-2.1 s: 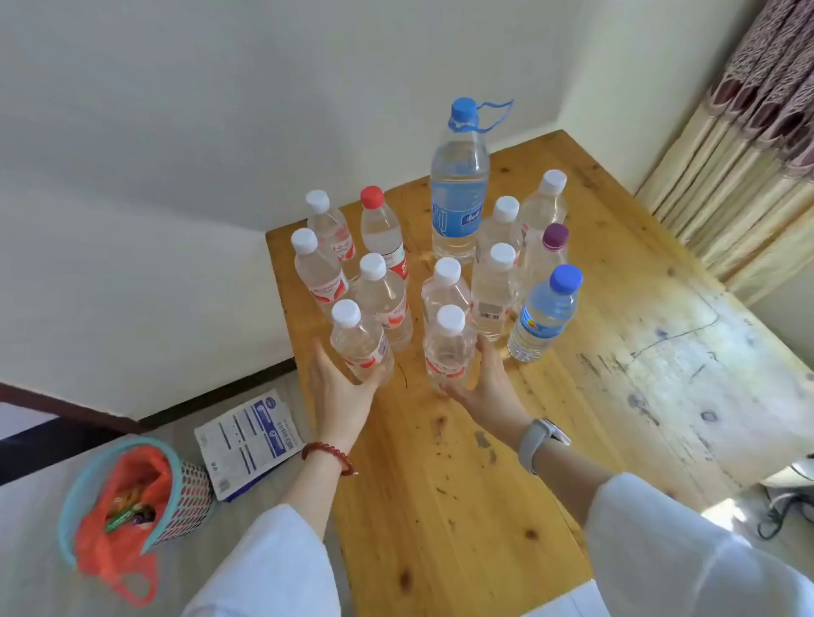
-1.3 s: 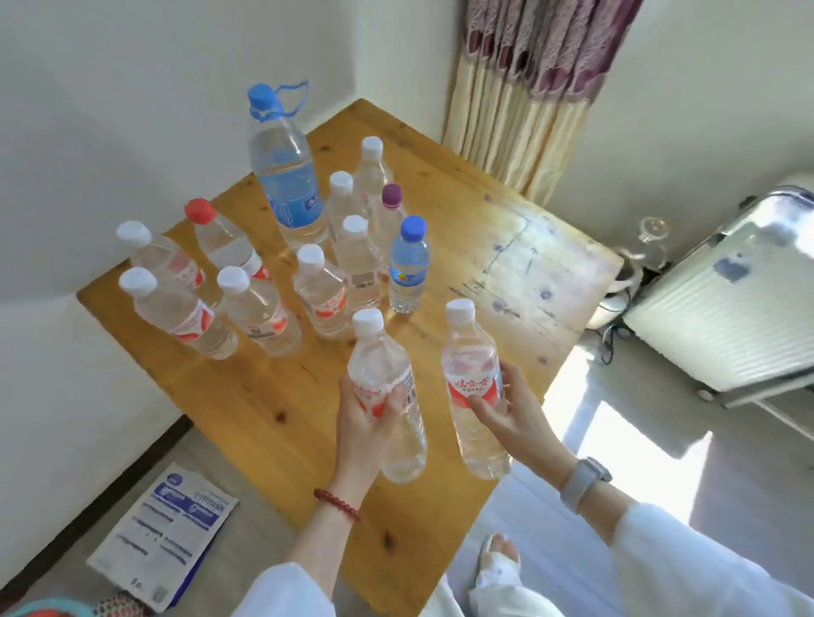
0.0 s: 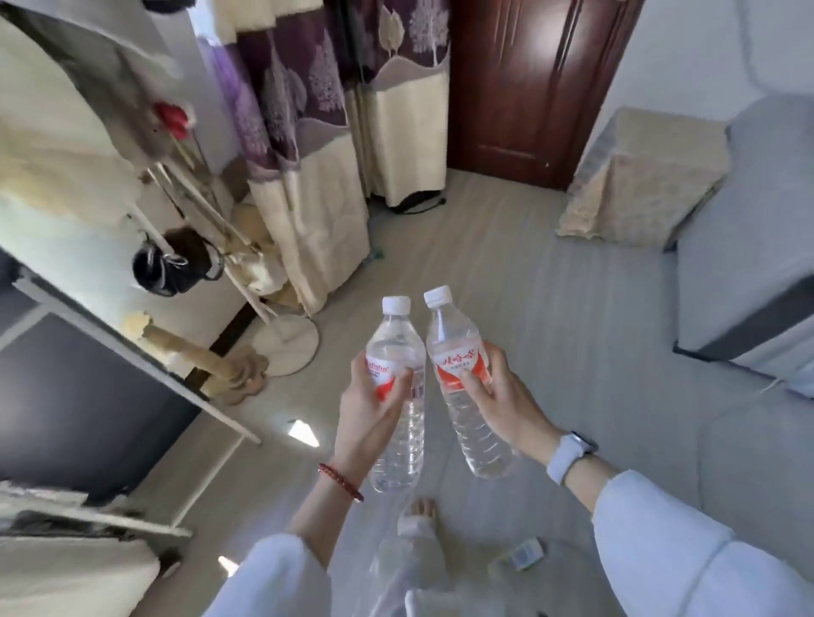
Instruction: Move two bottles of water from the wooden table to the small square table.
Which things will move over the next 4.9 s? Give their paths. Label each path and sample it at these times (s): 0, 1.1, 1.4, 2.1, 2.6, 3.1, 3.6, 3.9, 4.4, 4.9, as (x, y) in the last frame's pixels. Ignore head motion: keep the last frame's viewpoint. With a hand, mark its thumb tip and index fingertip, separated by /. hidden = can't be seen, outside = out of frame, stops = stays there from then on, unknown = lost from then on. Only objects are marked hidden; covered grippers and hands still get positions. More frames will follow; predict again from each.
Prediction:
white-capped water bottle with red label: (396, 394) (639, 84) (639, 63) (646, 79) (648, 80) (646, 76) (644, 77) (644, 81) (644, 81) hidden
white-capped water bottle with red label: (466, 382) (682, 87) (673, 69) (674, 83) (672, 79) (664, 76) (663, 77) (663, 78) (663, 78) hidden
left hand: (408, 360)/(386, 342) (650, 69)/(633, 77) (650, 56)/(633, 58) (657, 81)/(640, 75) (653, 85)/(648, 69) (652, 80)/(643, 67) (651, 80)/(640, 70) (652, 74)/(638, 63) (582, 32)/(569, 30) (500, 140)/(486, 147)
right hand: (456, 360)/(468, 335) (681, 78)/(686, 82) (672, 62)/(682, 65) (663, 87)/(679, 84) (663, 83)/(678, 73) (656, 81)/(670, 70) (654, 81)/(670, 73) (664, 72)/(678, 69) (603, 21)/(596, 27) (499, 102)/(490, 112)

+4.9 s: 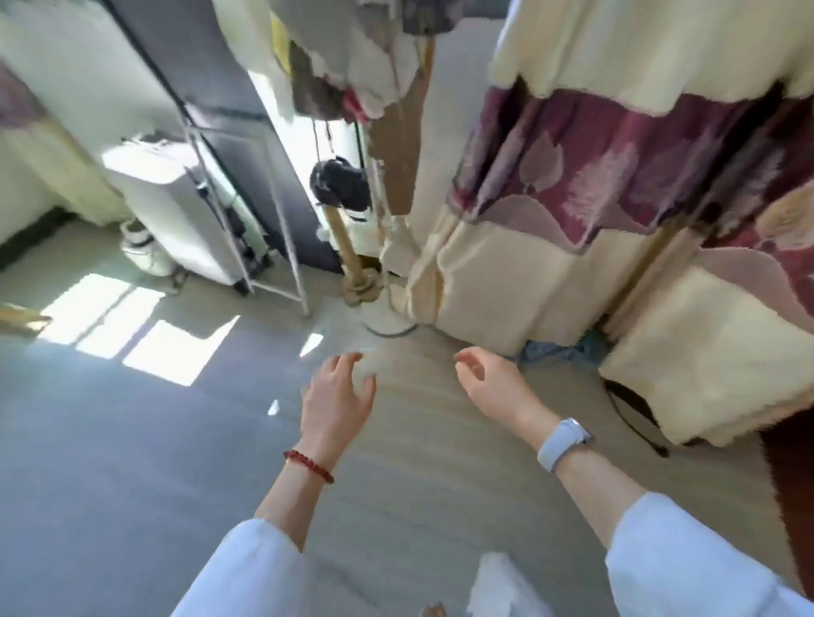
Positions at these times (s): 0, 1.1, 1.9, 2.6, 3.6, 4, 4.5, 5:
white-capped water bottle with red label: hidden outside outside outside outside outside (83, 252) (230, 424)
small blue-capped water bottle: hidden outside outside outside outside outside (50, 311) (180, 511)
left hand: (370, 375)/(358, 358) outside outside outside outside outside (61, 248)/(99, 241) (212, 440)/(234, 429)
right hand: (458, 366)/(454, 363) outside outside outside outside outside (52, 290)/(67, 314) (192, 492)/(194, 542)

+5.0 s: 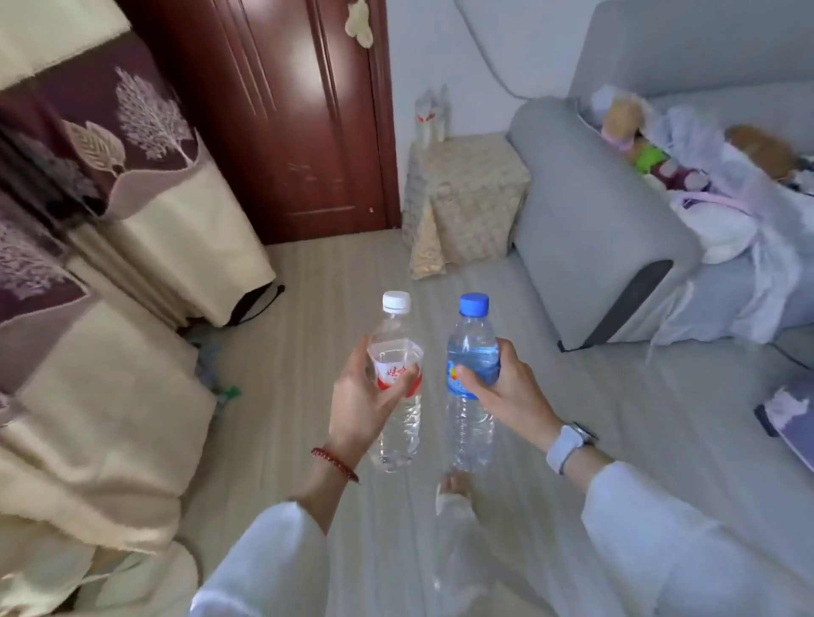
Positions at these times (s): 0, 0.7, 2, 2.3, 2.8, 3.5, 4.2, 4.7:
white-capped water bottle with red label: (396, 379) (415, 147) (461, 124) (460, 114) (456, 117) (454, 119) (454, 119) hidden
small blue-capped water bottle: (473, 380) (464, 133) (479, 106) (479, 104) (471, 100) (471, 94) hidden hidden
left hand: (415, 368)/(397, 352) (424, 126)/(412, 124) (467, 113)/(455, 103) (466, 102)/(458, 91) (457, 110)/(453, 95) (455, 105)/(449, 87) (351, 115)/(333, 118) (379, 357)/(370, 386)
right hand: (456, 369)/(479, 352) (455, 126)/(467, 124) (474, 110)/(479, 103) (473, 109)/(480, 99) (466, 104)/(472, 97) (471, 93)/(480, 88) (366, 99)/(362, 108) (338, 310)/(333, 327)

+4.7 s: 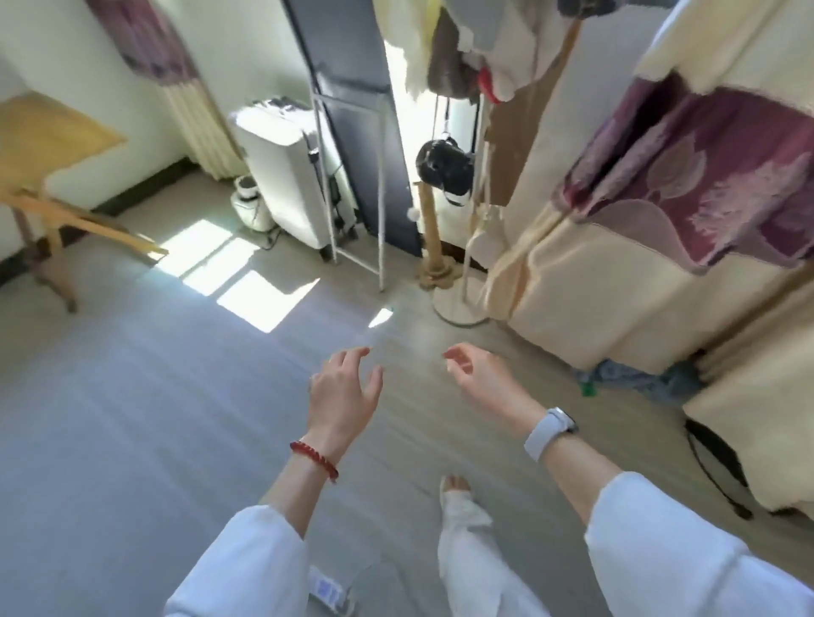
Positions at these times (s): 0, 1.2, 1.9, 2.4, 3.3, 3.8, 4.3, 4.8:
white-capped water bottle with red label: hidden outside outside outside outside outside (102, 177) (235, 250)
white-capped water bottle with red label: hidden outside outside outside outside outside (85, 216) (184, 305)
left hand: (381, 367)/(368, 350) outside outside outside outside outside (91, 175)/(119, 172) (228, 255)/(247, 246)
right hand: (451, 363)/(446, 360) outside outside outside outside outside/(21, 145) (86, 204)/(108, 215) (192, 290)/(200, 319)

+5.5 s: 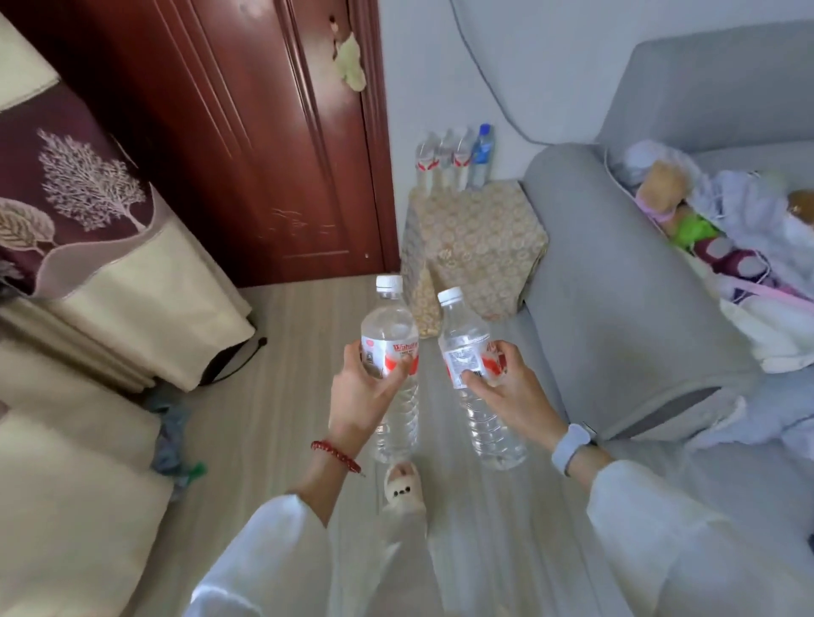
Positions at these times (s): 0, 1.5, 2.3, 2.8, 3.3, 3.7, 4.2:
white-capped water bottle with red label: (390, 366) (426, 167) (428, 168) (428, 168) (429, 173) (429, 173) hidden
white-capped water bottle with red label: (477, 378) (452, 176) (449, 169) (448, 172) (448, 175) (448, 175) hidden
left hand: (405, 360)/(376, 354) (438, 175)/(417, 168) (435, 173)/(421, 160) (435, 172)/(419, 159) (408, 161)/(398, 160) (304, 209)/(286, 213) outside
right hand: (463, 374)/(485, 351) (442, 174)/(456, 166) (438, 161)/(450, 152) (437, 161)/(451, 153) (427, 155)/(425, 161) (325, 199)/(322, 207) outside

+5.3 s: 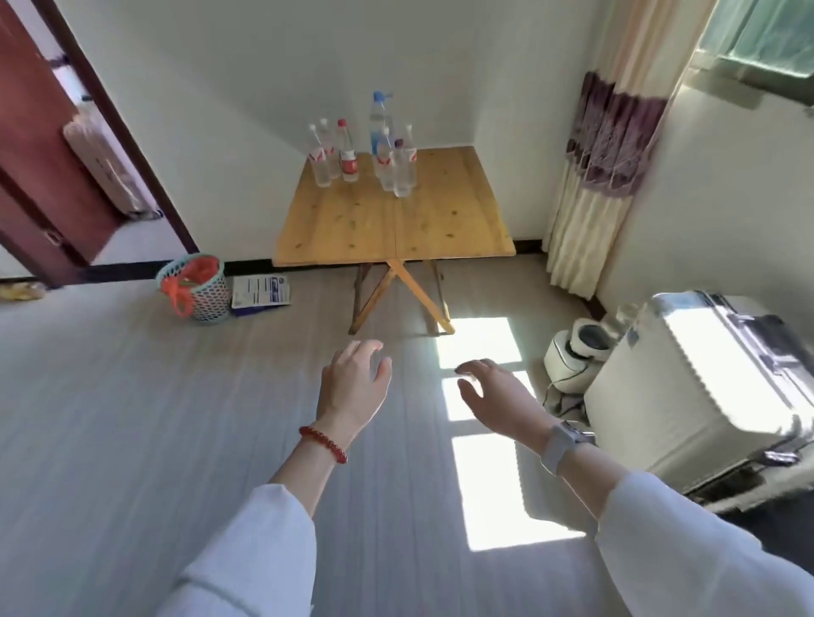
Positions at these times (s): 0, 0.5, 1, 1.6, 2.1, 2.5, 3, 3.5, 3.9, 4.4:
white-capped water bottle with red label: (385, 162) (385, 162) (385, 162) (389, 159) (385, 170) (431, 207) (503, 404) outside hidden hidden
purple-capped clear bottle: (401, 169) (401, 169) (401, 169) (399, 169) (409, 178) (440, 230) (459, 469) outside hidden hidden
left hand: (384, 357)/(379, 348) (371, 204)/(368, 202) (361, 167)/(357, 165) (391, 159)/(386, 149) (391, 167)/(388, 159) (438, 193)/(445, 197) (502, 401)/(544, 409) outside unknown
right hand: (461, 377)/(457, 368) (413, 212)/(411, 213) (395, 164)/(405, 159) (394, 169)/(408, 163) (402, 172)/(421, 170) (436, 212)/(462, 222) (477, 446)/(499, 495) outside unknown

